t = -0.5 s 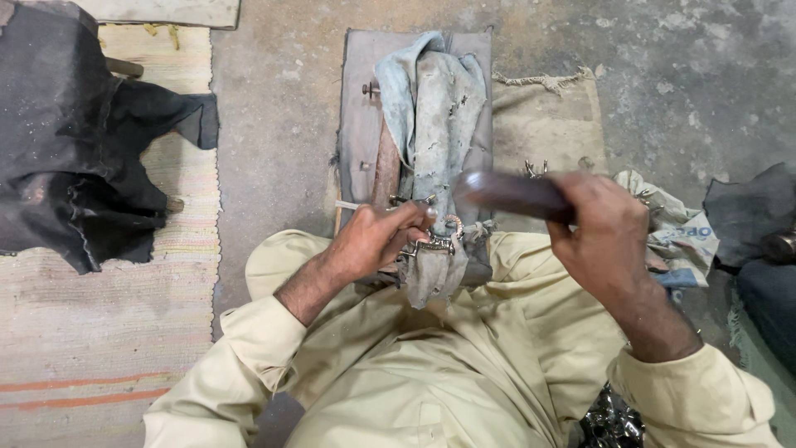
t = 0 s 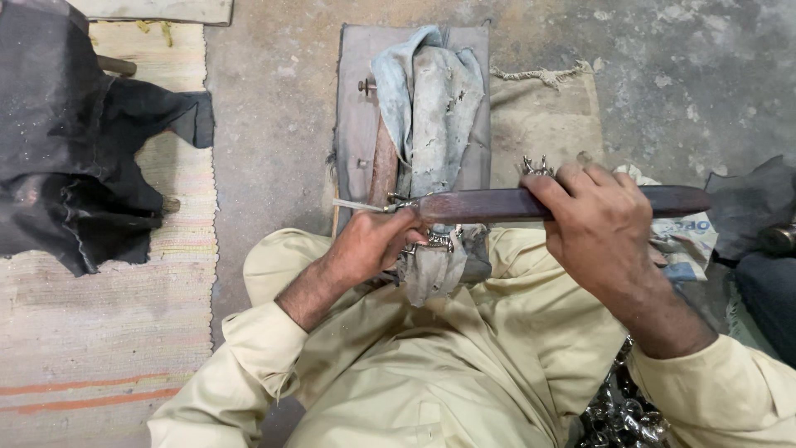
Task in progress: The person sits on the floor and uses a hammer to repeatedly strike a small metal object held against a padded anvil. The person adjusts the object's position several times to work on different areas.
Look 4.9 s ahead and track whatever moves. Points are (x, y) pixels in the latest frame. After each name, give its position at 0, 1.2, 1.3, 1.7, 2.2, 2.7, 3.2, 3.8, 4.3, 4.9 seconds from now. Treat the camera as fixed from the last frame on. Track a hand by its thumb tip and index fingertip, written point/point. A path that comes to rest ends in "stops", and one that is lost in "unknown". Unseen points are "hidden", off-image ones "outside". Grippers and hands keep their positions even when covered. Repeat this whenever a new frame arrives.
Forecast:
dark wooden mallet bar: (562, 204) (551, 202) (574, 183) (551, 201) (552, 207) (544, 223) (560, 246) (542, 234) (574, 269) (534, 230)
small orange-brown punch: (419, 219) (437, 203) (437, 206) (433, 202) (431, 217) (420, 217) (417, 232) (407, 229) (409, 246) (397, 226)
left hand: (406, 235)/(421, 216) (432, 222)/(441, 188) (430, 224)/(440, 192) (428, 224)/(433, 192) (424, 238)/(429, 210) (418, 236)/(420, 210) (415, 247)/(424, 233) (409, 239)/(407, 219) (402, 250)/(413, 232) (409, 234)/(399, 216)
right hand: (554, 207)/(541, 178) (526, 210)/(543, 190) (537, 205)/(554, 187) (544, 209)/(543, 180) (549, 215)/(548, 187) (543, 236)/(544, 203) (560, 239)/(565, 215) (539, 242)/(541, 215) (540, 241)/(564, 228) (525, 244)/(529, 217)

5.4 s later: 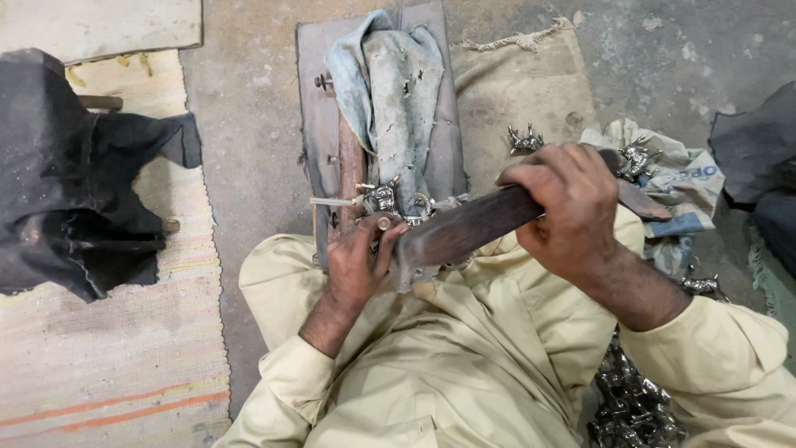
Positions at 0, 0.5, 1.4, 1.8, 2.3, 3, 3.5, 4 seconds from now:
dark wooden mallet bar: (512, 207) (521, 161) (476, 126) (485, 121) (483, 116) (479, 134) (521, 215) (526, 233)
small orange-brown punch: (383, 227) (380, 223) (374, 218) hidden hidden hidden (324, 190) (406, 179)
left hand: (394, 234)/(384, 216) (393, 232)/(382, 213) (397, 226)/(381, 213) (401, 227)/(385, 218) (407, 231)/(387, 223) (408, 238)/(387, 224) (342, 202)/(330, 178) (404, 201)/(408, 167)
right hand: (516, 193)/(510, 175) (490, 167)/(471, 161) (473, 143)/(458, 116) (469, 135)/(443, 118) (470, 141)/(439, 124) (465, 153)/(434, 138) (504, 218)/(498, 211) (508, 247)/(504, 225)

